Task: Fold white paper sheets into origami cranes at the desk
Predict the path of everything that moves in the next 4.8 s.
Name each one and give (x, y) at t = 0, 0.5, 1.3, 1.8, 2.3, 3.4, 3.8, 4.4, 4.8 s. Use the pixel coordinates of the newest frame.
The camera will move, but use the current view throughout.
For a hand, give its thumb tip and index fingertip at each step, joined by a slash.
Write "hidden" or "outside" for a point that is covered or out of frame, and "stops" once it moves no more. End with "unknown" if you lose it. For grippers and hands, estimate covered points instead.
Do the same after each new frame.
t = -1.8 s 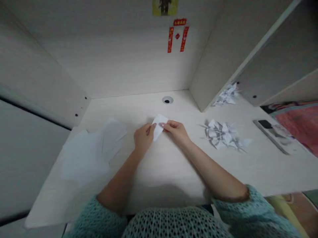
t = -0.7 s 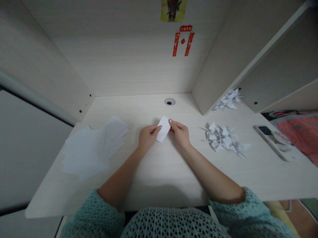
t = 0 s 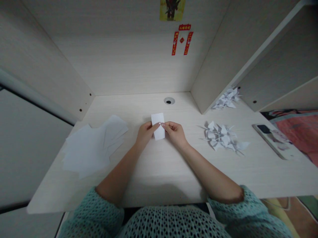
small creased white paper sheet: (158, 126) (154, 129) (151, 128) (150, 127) (149, 127) (148, 128) (147, 125) (158, 125) (157, 123)
left hand: (160, 124)/(160, 127) (158, 122)/(160, 123) (154, 119)/(155, 120) (153, 119)/(155, 119) (152, 118)/(153, 119) (151, 118)/(152, 119) (148, 117)/(150, 117) (158, 120)/(161, 119) (162, 124)/(158, 116)
right hand: (162, 124)/(162, 129) (159, 127)/(163, 136) (157, 129)/(160, 135) (156, 130)/(162, 140) (155, 131)/(160, 139) (156, 135)/(159, 139) (161, 129)/(158, 131) (157, 131)/(156, 124) (159, 128)/(159, 129)

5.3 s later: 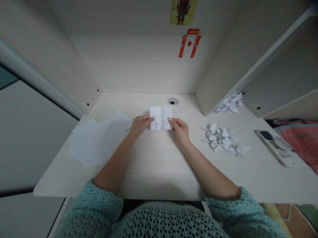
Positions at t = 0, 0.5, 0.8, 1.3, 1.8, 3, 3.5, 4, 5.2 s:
small creased white paper sheet: (161, 118) (159, 119) (159, 115) (162, 123) (162, 124) (161, 125) (161, 123) stops
left hand: (155, 119)/(155, 120) (153, 118)/(152, 121) (151, 116)/(152, 116) (152, 112)/(155, 111) (161, 121)/(162, 118) (162, 121)/(162, 118) (159, 120)/(160, 116) stops
right hand: (170, 119)/(169, 122) (171, 121)/(170, 118) (166, 125)/(165, 117) (168, 121)/(171, 118) (168, 121)/(169, 116) (167, 122)/(169, 115) (165, 122)/(165, 117) (161, 126)/(160, 128) (162, 124)/(164, 130)

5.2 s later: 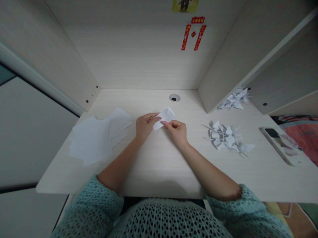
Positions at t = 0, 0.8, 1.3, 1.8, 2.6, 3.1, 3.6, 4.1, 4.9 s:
small creased white paper sheet: (163, 119) (160, 119) (164, 114) (163, 112) (160, 113) (158, 115) (157, 116) (161, 111) (163, 118)
left hand: (160, 118)/(160, 114) (156, 116)/(158, 115) (159, 115)/(150, 104) (160, 116)/(160, 119) (154, 113)/(153, 113) (148, 110)/(147, 113) (145, 110)/(144, 118) (144, 108)/(149, 111) (158, 117)/(158, 123)
right hand: (163, 122)/(165, 128) (163, 122)/(162, 127) (167, 119)/(166, 122) (164, 121)/(163, 125) (161, 124)/(159, 127) (160, 125)/(158, 129) (159, 126)/(157, 130) (164, 121)/(162, 125) (163, 122)/(163, 126)

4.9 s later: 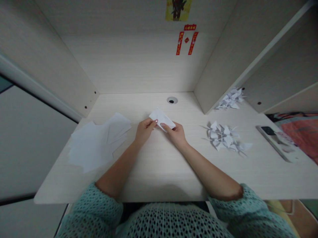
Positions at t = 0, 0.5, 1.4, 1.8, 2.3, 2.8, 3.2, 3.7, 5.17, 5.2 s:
small creased white paper sheet: (162, 120) (160, 122) (161, 122) (161, 121) (161, 122) (159, 119) (154, 116) (160, 119) stops
left hand: (158, 120)/(158, 126) (150, 116)/(153, 123) (156, 120)/(158, 118) (155, 119)/(156, 118) (157, 121)/(158, 121) (156, 119)/(156, 121) (153, 118)/(152, 118) (162, 125)/(160, 126) (153, 117)/(151, 117) (153, 117)/(150, 117)
right hand: (162, 125)/(163, 128) (159, 127)/(161, 131) (163, 123)/(163, 125) (162, 123)/(164, 128) (161, 126)/(163, 131) (165, 122)/(168, 119) (161, 127)/(161, 120) (162, 126)/(159, 125) (172, 118)/(169, 121) (172, 118)/(169, 121)

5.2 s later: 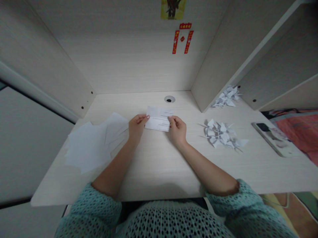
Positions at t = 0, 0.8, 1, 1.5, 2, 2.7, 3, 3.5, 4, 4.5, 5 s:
small creased white paper sheet: (159, 119) (155, 116) (155, 116) (156, 114) (155, 116) (154, 115) (154, 114) (159, 115) (158, 121) (159, 123) (159, 125)
left hand: (150, 116)/(148, 116) (147, 114)/(146, 116) (146, 114)/(146, 116) (145, 111)/(151, 114) (149, 116)/(150, 118) (151, 117)/(150, 120) (148, 115)/(148, 117) (153, 119)/(152, 112) (152, 118)/(154, 119) (156, 122)/(158, 121) (157, 125)/(158, 124)
right hand: (169, 117)/(167, 120) (168, 121)/(163, 116) (165, 126)/(160, 119) (163, 123)/(160, 117) (159, 126)/(158, 118) (161, 123)/(163, 122) (162, 123)/(163, 121) (167, 117)/(166, 119) (167, 117)/(165, 119) (165, 120)/(164, 121) (161, 125)/(160, 122)

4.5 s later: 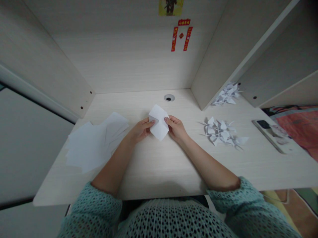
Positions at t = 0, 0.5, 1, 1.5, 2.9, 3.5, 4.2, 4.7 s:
left hand: (156, 121)/(158, 120) (157, 123)/(158, 123) (159, 126)/(159, 125) (159, 126)/(159, 125) (158, 125)/(153, 110) (157, 125)/(155, 113) stops
right hand: (165, 118)/(164, 120) (161, 124)/(159, 121) (160, 125)/(159, 123) (159, 125)/(159, 123) (159, 127)/(166, 107) (159, 125)/(167, 107) (158, 125)/(166, 109) (159, 125)/(164, 110)

